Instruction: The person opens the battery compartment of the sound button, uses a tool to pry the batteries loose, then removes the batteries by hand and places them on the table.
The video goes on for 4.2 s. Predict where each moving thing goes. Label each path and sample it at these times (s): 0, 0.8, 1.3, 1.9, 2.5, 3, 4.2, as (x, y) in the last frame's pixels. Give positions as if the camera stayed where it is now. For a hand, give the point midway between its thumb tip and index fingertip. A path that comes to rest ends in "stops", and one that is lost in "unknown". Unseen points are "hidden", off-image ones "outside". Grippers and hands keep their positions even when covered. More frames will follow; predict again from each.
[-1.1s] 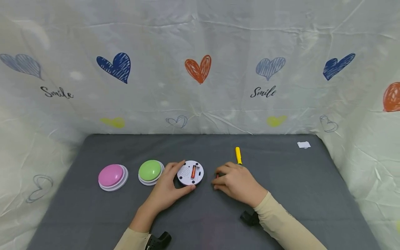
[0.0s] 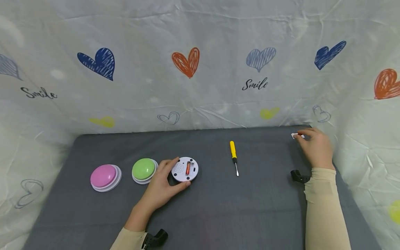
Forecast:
round white sound button: (185, 169) (185, 170) (187, 171) (191, 174) (194, 177) stops
small red battery: (300, 136) (303, 143) stops
small red battery: (188, 168) (188, 168) (188, 168) (188, 168) (196, 179) hidden hidden
left hand: (174, 169) (175, 169) (176, 170) (180, 173) (185, 176) stops
right hand: (281, 134) (281, 142) (263, 126) (202, 154) (184, 178) (186, 178) (188, 175)

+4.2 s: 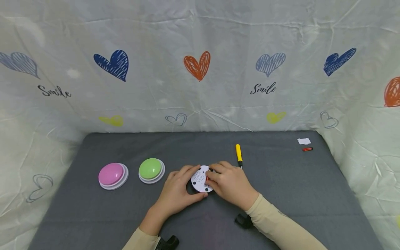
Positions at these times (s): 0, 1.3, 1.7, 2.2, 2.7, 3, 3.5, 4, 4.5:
round white sound button: (202, 178) (204, 178) (203, 178) (204, 178) (203, 178) (204, 178) (204, 178) (208, 176) (243, 154)
small red battery: hidden (276, 140) (306, 143) (314, 154) (313, 154) stops
left hand: (193, 178) (192, 177) (192, 177) (192, 177) (192, 177) (192, 177) (192, 177) (197, 174) (230, 152)
right hand: (194, 176) (261, 138) (288, 140) (293, 150) (292, 151) (290, 147) (218, 160) (200, 177) (232, 155)

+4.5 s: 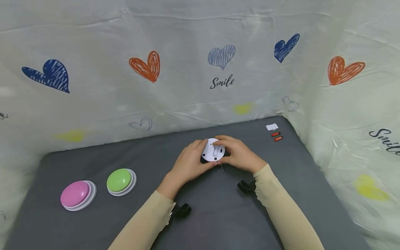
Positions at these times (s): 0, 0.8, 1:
round white sound button: (213, 150) (249, 131) (251, 131)
left hand: (200, 150) (237, 129) (239, 127)
right hand: (203, 152) (237, 131) (239, 130)

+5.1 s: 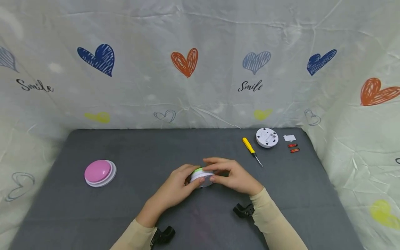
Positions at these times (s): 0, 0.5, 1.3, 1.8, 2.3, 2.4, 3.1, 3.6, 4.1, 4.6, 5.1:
right hand: (195, 172) (194, 168) (199, 180) (192, 178) (189, 183) (190, 183) (189, 184) (188, 186) (191, 180) (197, 174) (198, 177)

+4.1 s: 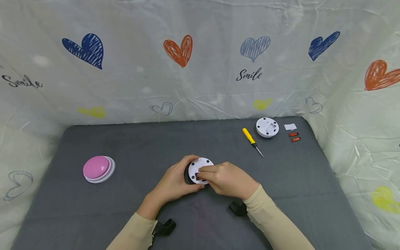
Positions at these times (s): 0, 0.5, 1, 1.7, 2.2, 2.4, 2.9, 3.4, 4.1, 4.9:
white battery cover: (202, 175) (203, 163) (206, 167) (255, 141) (299, 143) (299, 146) (297, 147) stops
right hand: (191, 175) (196, 168) (198, 171) (244, 146) (284, 145) (285, 147) (284, 146) (256, 138) (237, 143) (233, 136)

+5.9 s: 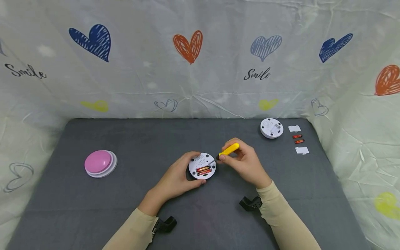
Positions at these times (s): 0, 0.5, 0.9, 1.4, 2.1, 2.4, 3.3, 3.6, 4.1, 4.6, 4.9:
yellow-handled screwdriver: (227, 151) (226, 154) (225, 156) (227, 154) (233, 149) (236, 148) (236, 150) (235, 150) (230, 154) stops
right hand: (209, 154) (208, 157) (207, 159) (210, 155) (217, 148) (220, 147) (220, 147) (219, 149) (211, 155) (210, 157) (209, 158)

